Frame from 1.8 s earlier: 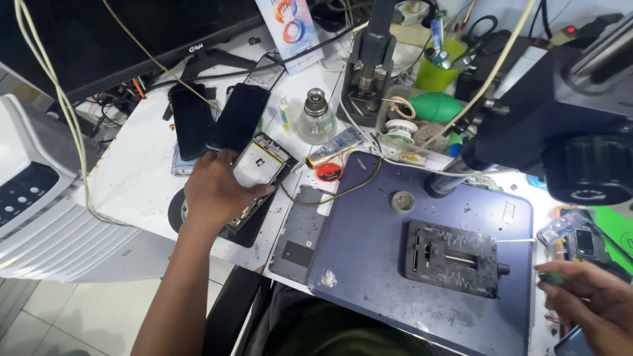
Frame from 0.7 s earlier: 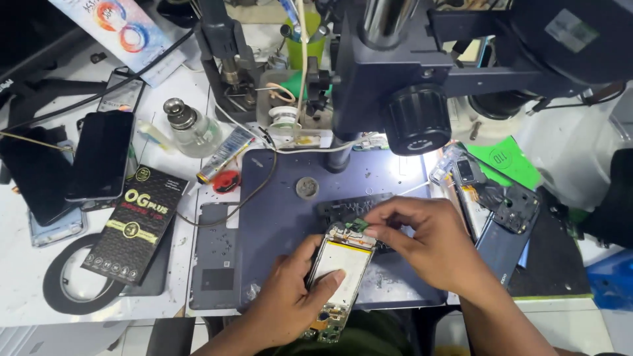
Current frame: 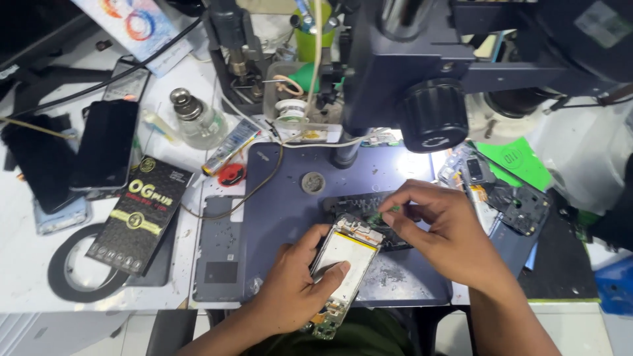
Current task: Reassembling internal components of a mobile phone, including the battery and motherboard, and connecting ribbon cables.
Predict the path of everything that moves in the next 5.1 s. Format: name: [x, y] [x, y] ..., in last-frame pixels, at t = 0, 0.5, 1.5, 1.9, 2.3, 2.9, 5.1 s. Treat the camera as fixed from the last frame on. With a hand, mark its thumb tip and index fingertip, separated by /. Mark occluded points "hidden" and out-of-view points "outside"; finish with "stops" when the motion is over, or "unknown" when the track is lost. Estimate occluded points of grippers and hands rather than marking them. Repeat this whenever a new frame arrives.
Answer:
small green circuit board: [380, 215] [372, 215] [350, 216] [346, 218] [342, 219] [342, 219] hidden
left hand: [348, 262]/[349, 239] [352, 269]/[354, 247] [344, 259]/[343, 235] [344, 258]/[346, 241] [339, 250]/[340, 234] [340, 250]/[341, 236] unknown
right hand: [385, 216]/[383, 218] [367, 223]/[370, 214] [364, 214]/[365, 214] [361, 211]/[360, 213] [362, 220]/[365, 222] [358, 223]/[357, 219] unknown

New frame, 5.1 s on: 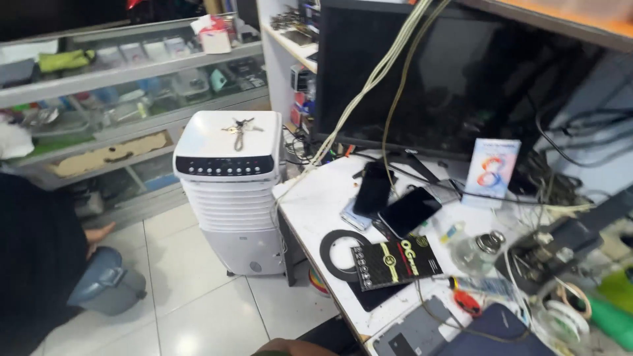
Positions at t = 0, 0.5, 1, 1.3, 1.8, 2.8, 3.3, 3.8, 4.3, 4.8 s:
opened smartphone with exposed battery: hidden hidden [422, 219] [303, 176] [454, 237] [433, 264] [478, 292] [497, 313] outside outside
small green circuit board: hidden hidden hidden hidden hidden [434, 210] [474, 234] [506, 252] hidden hidden
white charging cable: [361, 94] [361, 94] [361, 94] [361, 94] [361, 94] [383, 153] [412, 166] [447, 183] [571, 251] [587, 259]

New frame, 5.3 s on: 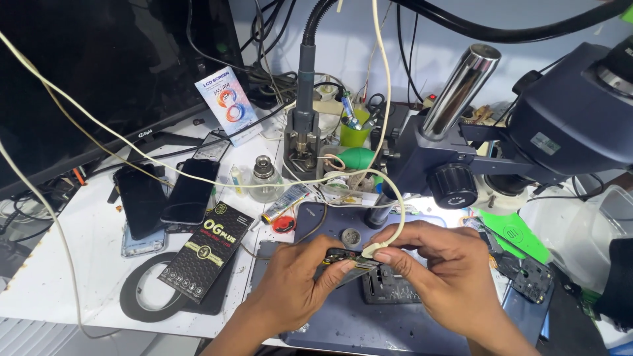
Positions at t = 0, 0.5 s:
right hand: [378, 252]/[377, 248] [382, 265]/[378, 260]

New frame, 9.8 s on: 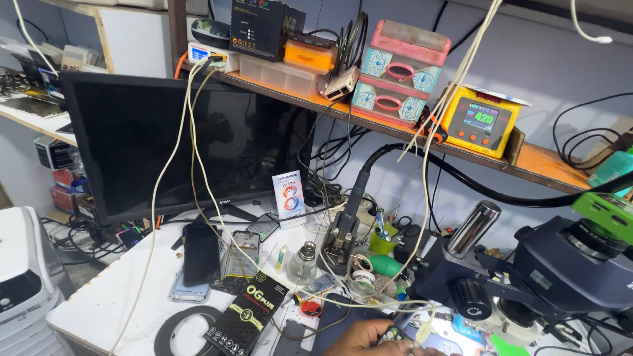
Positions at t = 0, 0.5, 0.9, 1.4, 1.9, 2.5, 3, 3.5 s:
opened smartphone with exposed battery: [398, 338] [389, 352] [391, 319] [392, 323] [393, 331] [401, 333] [397, 333] [398, 309]
small green circuit board: hidden [428, 327] [443, 306] [441, 312] [438, 320] hidden hidden hidden
white charging cable: [226, 227] [234, 229] [240, 224] [242, 225] [240, 225] [227, 210] [227, 216] [219, 232]
left hand: [408, 342]/[420, 339] [356, 284]/[392, 308] outside/[360, 280] [344, 311]/[361, 295] [350, 304]/[363, 304] [356, 317]/[371, 313] [377, 333]/[369, 321] [381, 308]/[375, 281]

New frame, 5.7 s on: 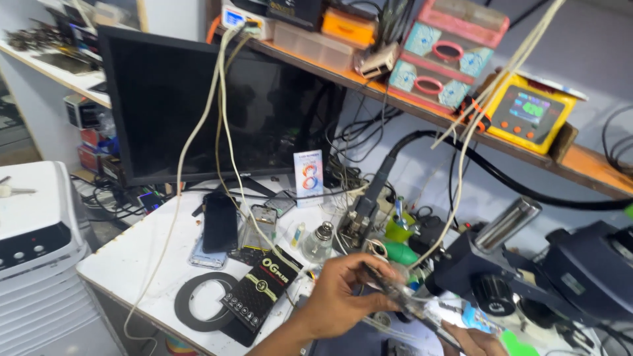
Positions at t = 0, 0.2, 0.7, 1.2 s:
opened smartphone with exposed battery: [413, 307] [419, 313] [423, 319] [424, 324]
white charging cable: [243, 196] [266, 170] [259, 205] [260, 188]
left hand: [399, 306]/[394, 277] [382, 293]/[389, 278] [359, 292]/[390, 290] [378, 299]/[396, 298]
right hand: [445, 341]/[445, 324] [465, 354]/[457, 323] [480, 347]/[462, 327] outside/[454, 329]

